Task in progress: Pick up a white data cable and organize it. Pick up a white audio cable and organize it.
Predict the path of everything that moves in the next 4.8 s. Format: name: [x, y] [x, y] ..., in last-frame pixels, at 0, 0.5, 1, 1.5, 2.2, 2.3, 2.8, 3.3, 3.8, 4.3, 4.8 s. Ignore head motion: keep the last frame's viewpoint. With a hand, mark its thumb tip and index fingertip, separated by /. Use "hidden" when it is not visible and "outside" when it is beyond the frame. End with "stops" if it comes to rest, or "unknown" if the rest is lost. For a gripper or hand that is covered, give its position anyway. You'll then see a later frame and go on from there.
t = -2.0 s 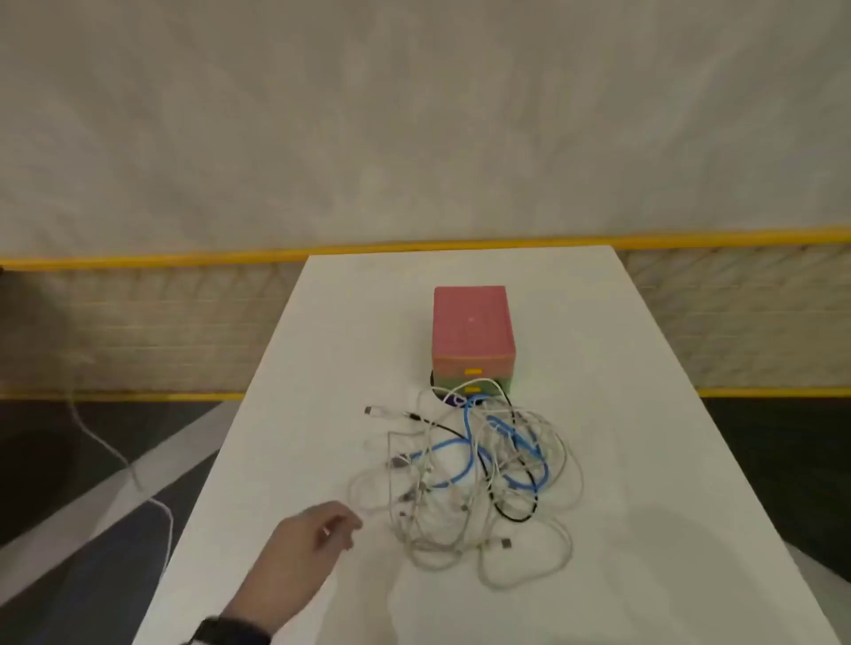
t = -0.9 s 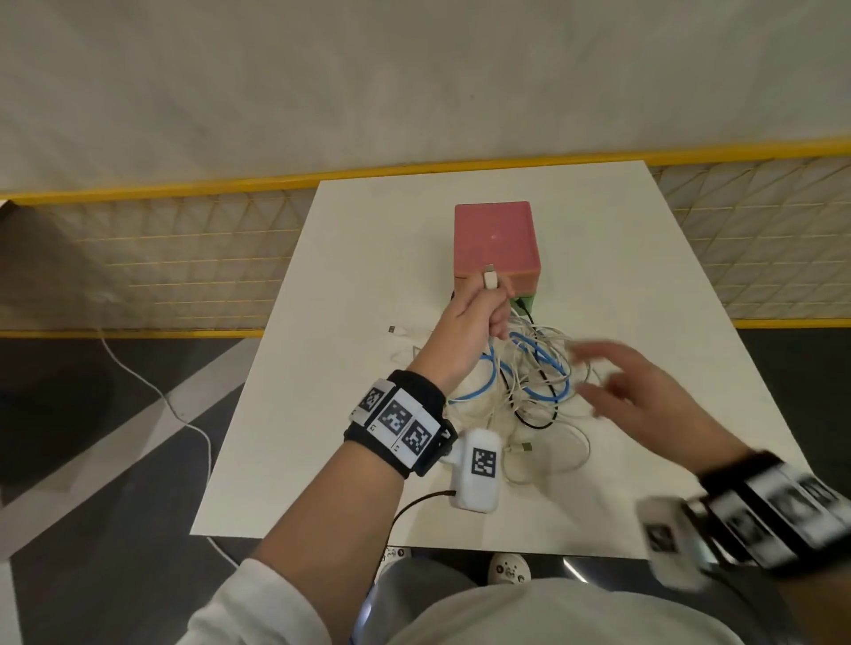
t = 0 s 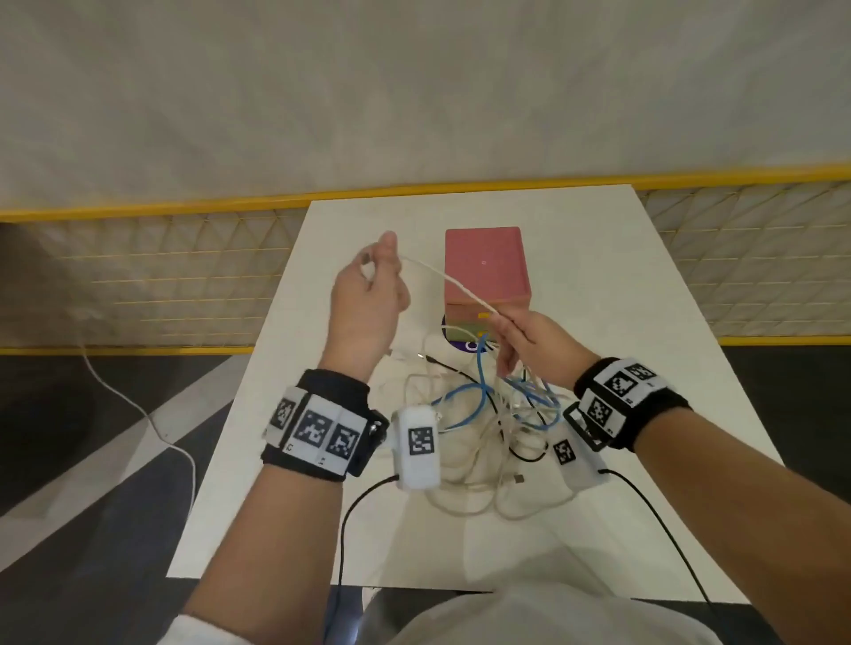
white data cable: [449, 279] [380, 276] [330, 330] [331, 358] [389, 340] [496, 318] [451, 323] [374, 301] [362, 303] [367, 300] [368, 292]
white audio cable: hidden hidden hidden hidden hidden hidden hidden hidden [421, 400] [420, 366] [438, 341]
left hand: [388, 236]/[403, 263] [469, 286]/[453, 309] [490, 324]/[481, 326] [484, 316]/[481, 307] [504, 328]/[481, 343] [480, 301]/[462, 319] [449, 321]/[442, 301] [380, 332]/[391, 326] [391, 346]/[406, 353] [396, 340]/[413, 338] [431, 316]/[445, 336]
right hand: [489, 316]/[486, 337] [476, 321]/[466, 340] [480, 329]/[468, 341] [486, 340]/[484, 359] [504, 342]/[493, 348] [517, 344]/[519, 359] [476, 338]/[481, 349] [431, 347]/[420, 357] [429, 411]/[438, 414] [425, 337]/[427, 313] [451, 351]/[448, 366]

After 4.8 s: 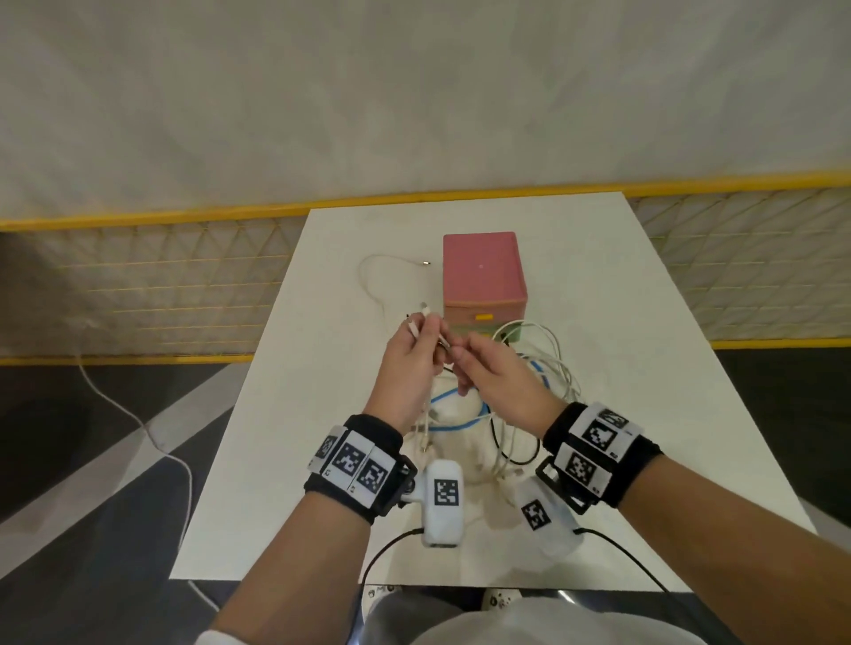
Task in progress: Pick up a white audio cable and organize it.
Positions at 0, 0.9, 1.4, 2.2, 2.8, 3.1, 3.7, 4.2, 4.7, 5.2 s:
white data cable: [371, 293] [370, 267] [375, 294] [369, 274] [374, 286] [373, 287] [370, 289] [368, 278] [367, 287] [363, 288]
white audio cable: [439, 339] [466, 309] [476, 330] [486, 318] [496, 326] [487, 319] [503, 287] [468, 304] [350, 318] [466, 322]
left hand: [432, 315]/[446, 334] [419, 271]/[415, 306] [499, 327]/[492, 342] [466, 291]/[436, 323] [489, 314]/[473, 320] [478, 304]/[472, 314] [491, 311]/[480, 312] [478, 283]/[479, 293] [479, 305]/[474, 262] [476, 332]/[463, 352]
right hand: [452, 349]/[449, 364] [506, 333]/[510, 355] [489, 331]/[486, 342] [518, 341]/[517, 346] [517, 349]/[519, 346] [493, 347]/[483, 322] [492, 319]/[470, 319] [472, 335]/[464, 335] [503, 338]/[495, 346] [480, 321]/[474, 320]

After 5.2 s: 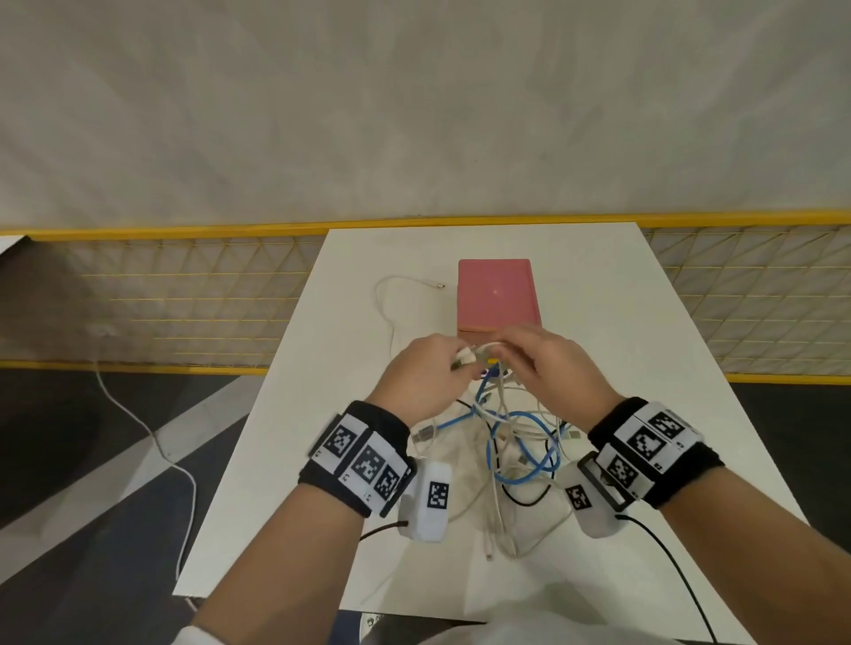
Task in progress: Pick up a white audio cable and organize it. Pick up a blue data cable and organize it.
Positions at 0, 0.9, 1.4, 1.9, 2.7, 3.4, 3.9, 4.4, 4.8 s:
white data cable: [382, 311] [376, 296] [375, 317] [380, 323] [387, 328] [424, 277] [388, 300] [392, 307] [392, 299]
white audio cable: [481, 348] [425, 338] [394, 399] [418, 364] [359, 401] [439, 365] [380, 346] [384, 362] [347, 353]
blue data cable: [516, 439] [516, 439] [516, 439] [505, 388] [509, 396] [471, 331] [537, 385] [520, 384] [486, 294]
left hand: [491, 359]/[478, 378] [402, 336]/[394, 322] [357, 345]/[363, 364] [389, 351]/[370, 384] [458, 356]/[458, 347] [402, 260]/[413, 286] [493, 292]/[484, 323] [533, 334]/[511, 348] [452, 270]/[447, 249]
right hand: [495, 348]/[489, 346] [454, 285]/[456, 294] [421, 372]/[420, 383] [464, 418]/[451, 414] [460, 347]/[469, 357] [485, 346]/[493, 371] [513, 318]/[509, 339] [511, 342]/[501, 354] [536, 358]/[535, 376]

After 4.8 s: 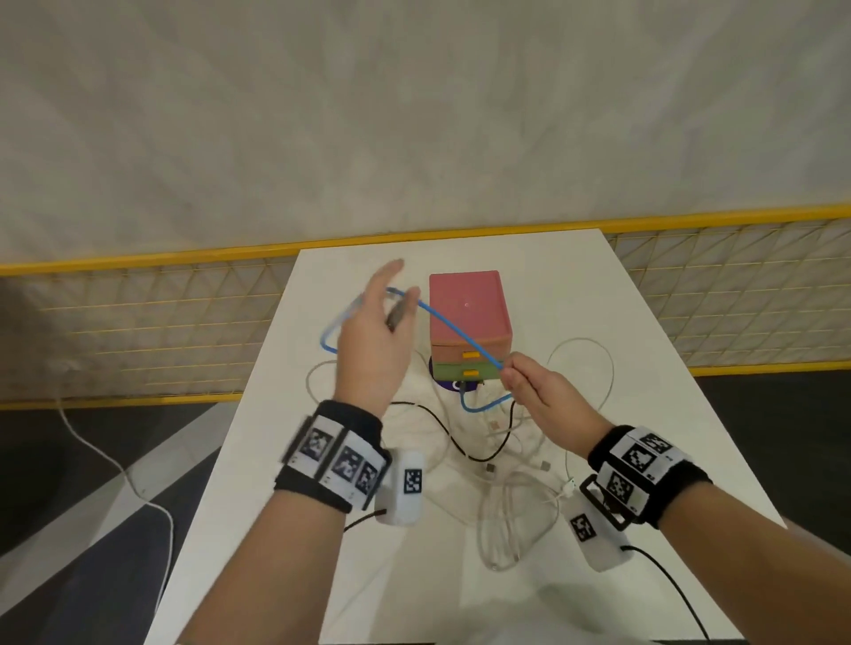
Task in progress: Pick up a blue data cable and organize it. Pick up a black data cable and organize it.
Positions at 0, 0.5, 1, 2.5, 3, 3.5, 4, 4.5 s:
white data cable: [358, 321] [357, 310] [361, 311] [354, 317] [343, 313] [334, 311] [336, 316] [342, 312]
white audio cable: [314, 379] [330, 380] [333, 383] [325, 384] [384, 432] [370, 442] [378, 448] [305, 425]
blue data cable: [439, 317] [469, 344] [469, 352] [441, 410] [382, 396] [354, 380] [357, 389] [384, 390]
black data cable: [468, 455] [468, 455] [468, 455] [468, 455] [468, 455] [468, 455] [414, 422] [359, 349]
left hand: [416, 288]/[410, 268] [429, 294]/[421, 325] [424, 301]/[422, 327] [426, 326]/[420, 350] [366, 352]/[341, 323] [357, 344]/[358, 365] [362, 352]/[364, 375] [377, 338]/[373, 354]
right hand: [505, 370]/[505, 388] [509, 375]/[513, 395] [519, 373]/[521, 392] [492, 379]/[483, 363] [375, 308]/[362, 308] [428, 399]/[420, 399] [434, 421]/[443, 412] [425, 371]/[424, 368]

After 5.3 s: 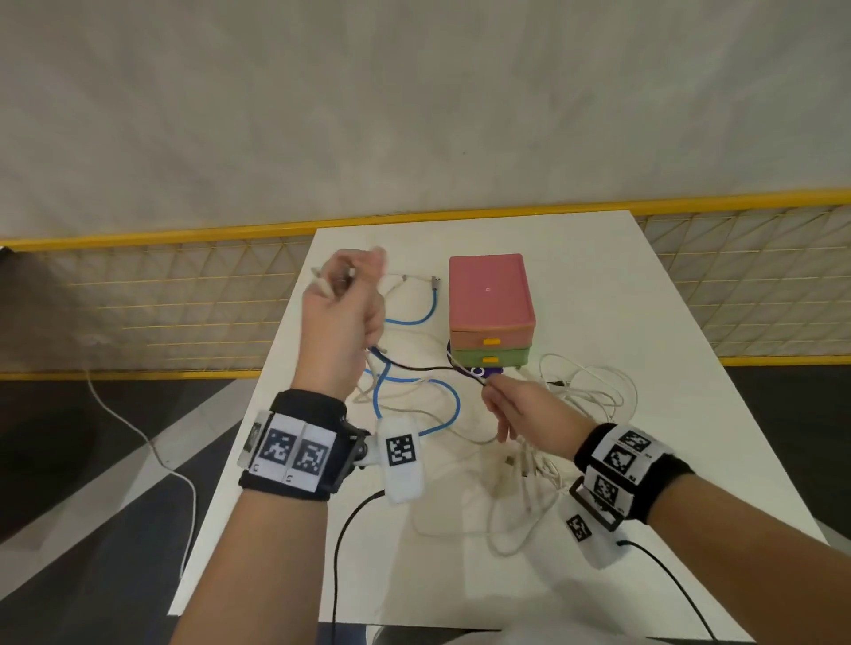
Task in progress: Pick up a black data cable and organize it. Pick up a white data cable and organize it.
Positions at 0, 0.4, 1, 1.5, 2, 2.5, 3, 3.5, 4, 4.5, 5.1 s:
white audio cable: [445, 426] [479, 428] [466, 436] [323, 416] [340, 422] [376, 395] [381, 388] [385, 382] [389, 376] [388, 371] [361, 376]
blue data cable: [415, 379] [439, 384] [429, 391] [427, 395] [367, 371] [365, 361] [421, 393] [370, 367] [366, 351] stops
black data cable: [432, 368] [462, 321] [390, 342] [412, 336] [419, 341] [434, 327] [433, 356] [434, 357] [434, 358] [436, 358] [423, 368]
white data cable: hidden hidden hidden [488, 482] [485, 444] [519, 419] [482, 409] [508, 316] [490, 335] [484, 331] [493, 330]
left hand: [377, 250]/[377, 273] [410, 275]/[411, 300] [438, 339]/[427, 356] [423, 358]/[396, 382] [447, 371]/[449, 377] [500, 329]/[493, 337] [397, 267]/[384, 298] [457, 296]/[455, 320] [551, 355]/[537, 353] [536, 342]/[524, 346] [491, 327]/[478, 342]
right hand: [494, 389]/[497, 411] [511, 355]/[515, 377] [474, 361]/[471, 367] [501, 481]/[482, 470] [473, 425]/[474, 426] [491, 352]/[479, 365] [533, 410]/[543, 440] [563, 346]/[572, 372] [537, 351]/[511, 359] [528, 347]/[504, 339] [517, 358]/[504, 365]

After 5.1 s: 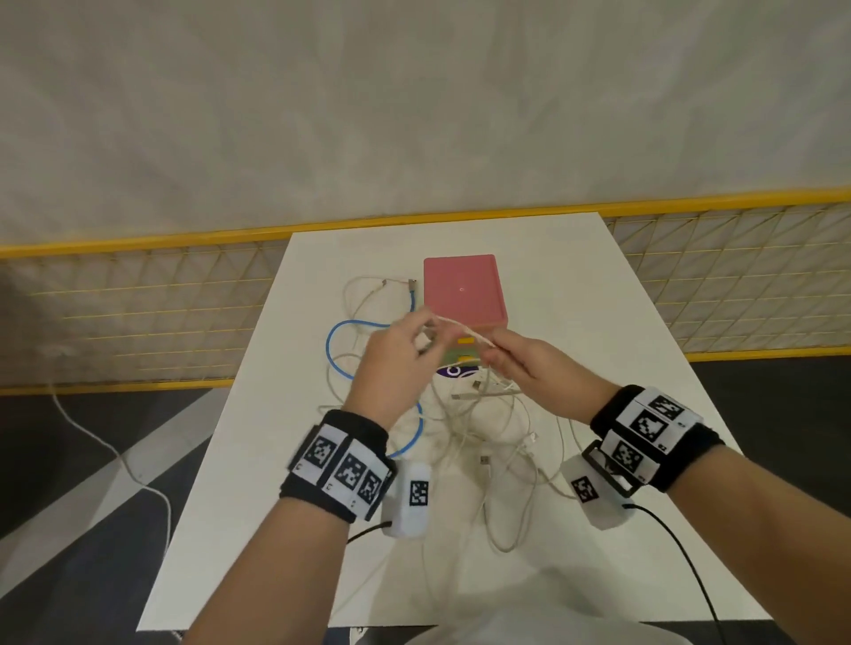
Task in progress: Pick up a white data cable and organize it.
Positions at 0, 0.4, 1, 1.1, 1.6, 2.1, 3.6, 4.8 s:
white data cable: [347, 299] [338, 289] [328, 299] [329, 301] [331, 311] [333, 309] [342, 298] [349, 278]
white audio cable: [332, 375] hidden hidden hidden [286, 438] [308, 428] hidden hidden
blue data cable: [332, 348] [376, 386] [367, 387] [377, 389] [390, 400] [324, 369] [331, 356] [403, 392]
black data cable: [393, 364] [386, 370] [378, 368] [381, 366] [388, 359] [398, 338] [404, 328] [398, 357]
white data cable: [463, 327] [392, 308] [401, 431] [407, 462] [378, 459] [414, 452] [448, 437] [452, 428]
white data cable: hidden hidden hidden hidden [438, 520] [433, 409] [455, 337] [430, 311]
left hand: [460, 323]/[448, 339] [339, 301]/[331, 333] [349, 335]/[349, 347] [354, 340]/[354, 352] [376, 371]/[375, 380] [413, 352]/[416, 353] [467, 334]/[464, 293] [383, 286]/[377, 305]
right hand: [486, 353]/[475, 361] [442, 322]/[464, 337] [415, 419]/[411, 431] [424, 460]/[420, 474] [431, 477]/[429, 476] [431, 378]/[441, 381] [470, 342]/[463, 360] [477, 331]/[468, 350]

